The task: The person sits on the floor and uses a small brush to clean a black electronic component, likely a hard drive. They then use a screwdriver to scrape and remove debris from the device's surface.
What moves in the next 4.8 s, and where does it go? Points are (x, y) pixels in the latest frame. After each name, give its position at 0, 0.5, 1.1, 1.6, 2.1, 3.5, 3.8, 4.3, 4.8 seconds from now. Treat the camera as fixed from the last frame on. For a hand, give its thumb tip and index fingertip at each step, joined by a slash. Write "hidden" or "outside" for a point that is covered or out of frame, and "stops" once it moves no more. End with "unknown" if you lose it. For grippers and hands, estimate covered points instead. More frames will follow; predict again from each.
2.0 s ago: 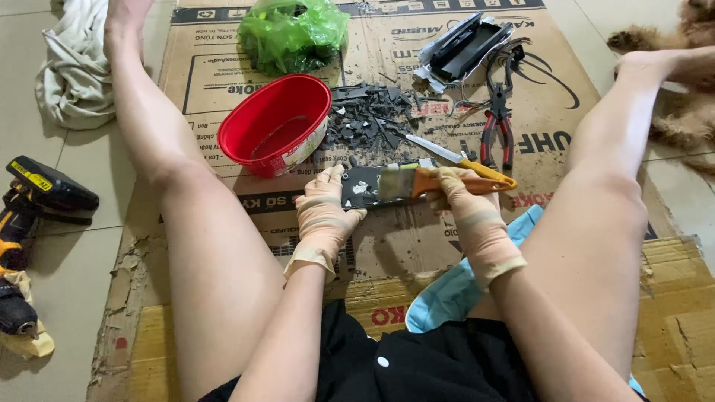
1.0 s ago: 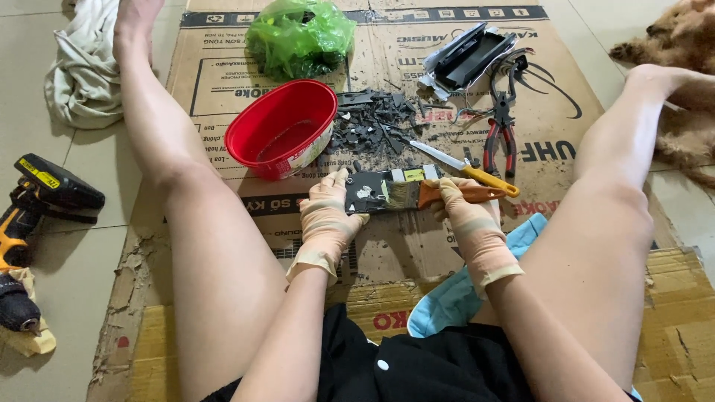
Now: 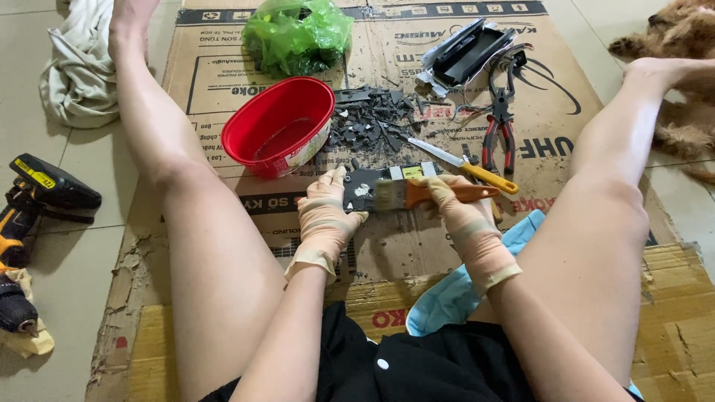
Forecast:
small paintbrush with orange handle: (422, 193) (437, 190) (417, 191) (422, 192) (423, 193) stops
right hand: (413, 185)/(415, 187) (426, 179)/(436, 175) (413, 177)/(422, 172) (424, 176)/(429, 176) (423, 182)/(430, 179) (424, 182)/(430, 180) (423, 182)/(430, 180) stops

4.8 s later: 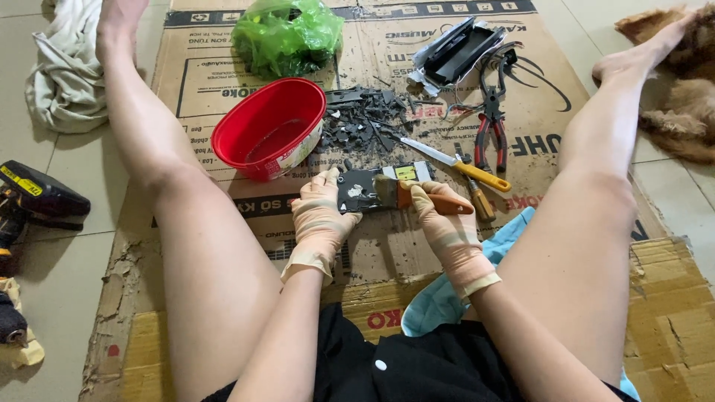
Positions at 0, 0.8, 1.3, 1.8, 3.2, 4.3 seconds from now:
small paintbrush with orange handle: (413, 197) (419, 194) (417, 194) (473, 120) (450, 144) (450, 144)
screwdriver with amber handle: (476, 194) (476, 194) (476, 194) (476, 194) (410, 207) (413, 222)
left hand: (355, 216)/(335, 170) (356, 215)/(335, 169) (358, 215)/(337, 169) (357, 214)/(336, 168) (376, 211)/(354, 164) (376, 212)/(355, 165)
right hand: (414, 186)/(417, 182) (411, 180)/(417, 177) (410, 184)/(416, 182) (479, 126)/(485, 132) (407, 209)/(419, 211) (408, 229)/(419, 220)

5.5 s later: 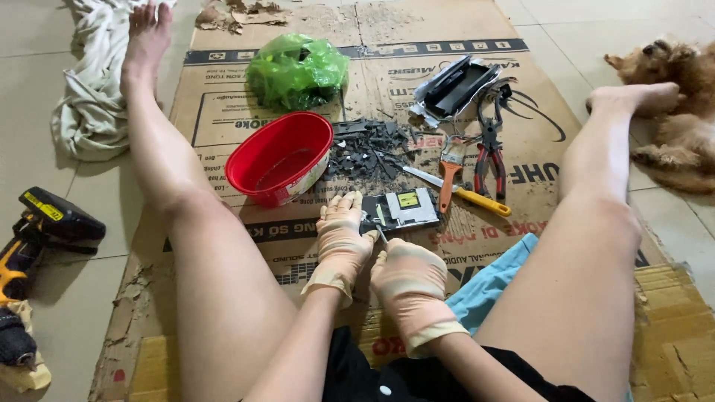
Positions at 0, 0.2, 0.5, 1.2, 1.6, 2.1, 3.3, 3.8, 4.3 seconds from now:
right hand: (377, 253)/(389, 253) (379, 259)/(391, 259) (387, 252)/(396, 260) (397, 252)/(401, 247) (395, 249)/(396, 239) (395, 247)/(394, 246) (387, 258)/(389, 257) (390, 254)/(390, 250) (395, 252)/(393, 232)

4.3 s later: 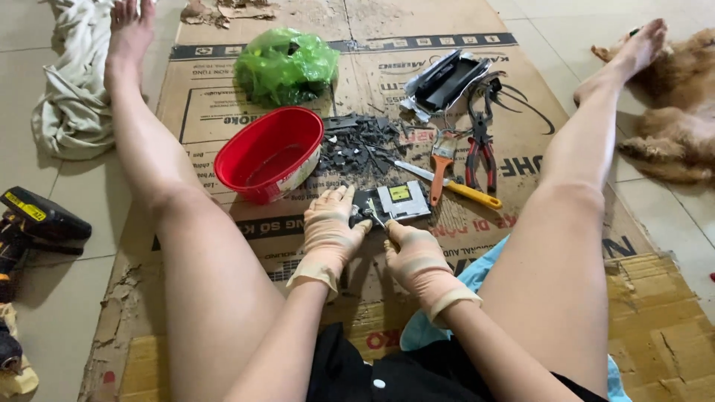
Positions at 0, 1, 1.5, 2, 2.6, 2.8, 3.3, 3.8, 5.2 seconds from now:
left hand: (371, 222)/(352, 187) (366, 218)/(363, 186) (366, 216)/(363, 186) (366, 216)/(363, 186) (367, 214)/(364, 187) (365, 213)/(363, 186) (370, 200)/(369, 198) (366, 189)/(358, 188) (363, 232)/(348, 191)

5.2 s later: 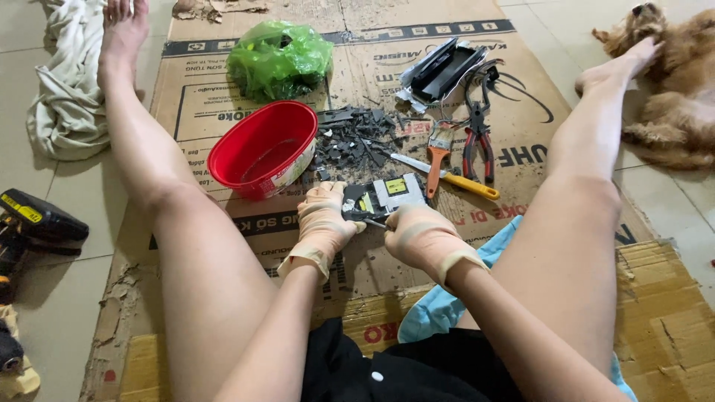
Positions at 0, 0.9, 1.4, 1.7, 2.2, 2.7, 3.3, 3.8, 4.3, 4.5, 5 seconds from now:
screwdriver with amber handle: (388, 228) (381, 234) (377, 236) (382, 239) (379, 236) (373, 225) (373, 234) (374, 236) (419, 230) (415, 227) (411, 227)
left hand: (360, 227)/(344, 186) (360, 230)/(344, 192) (357, 228)/(341, 187) (361, 224)/(345, 185) (360, 225)/(346, 185) (355, 226)/(343, 186) (353, 223)/(342, 182) (358, 226)/(344, 185) (365, 220)/(357, 198) (370, 216)/(361, 207) (373, 211)/(365, 216)
right hand: (384, 232)/(389, 233) (383, 238)/(383, 241) (379, 255)/(382, 245) (384, 242)/(383, 244) (381, 252)/(383, 238) (377, 242)/(376, 243) (375, 257)/(378, 256) (382, 256)/(379, 234) (419, 228)/(422, 242) (416, 230)/(419, 240) (413, 229)/(414, 240)

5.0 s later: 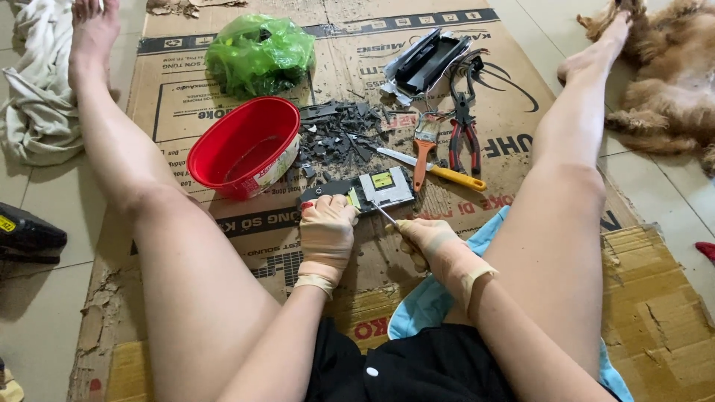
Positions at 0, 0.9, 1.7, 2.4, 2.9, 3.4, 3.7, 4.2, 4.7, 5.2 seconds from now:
screwdriver with amber handle: (397, 224) (399, 221) (393, 218) (399, 227) (394, 231) (394, 228) (404, 212) (393, 203) stops
left hand: (359, 209)/(350, 215) (324, 179)/(315, 171) (353, 222)/(330, 175) (351, 223)/(330, 174) stops
right hand: (398, 226)/(400, 237) (396, 222)/(397, 236) (395, 224)/(390, 220) (398, 232)/(401, 225) (395, 238)/(395, 228) (393, 235)/(394, 224) (401, 225)/(402, 209) (400, 204)/(394, 205) (400, 208)/(398, 204) (399, 202)/(392, 198)

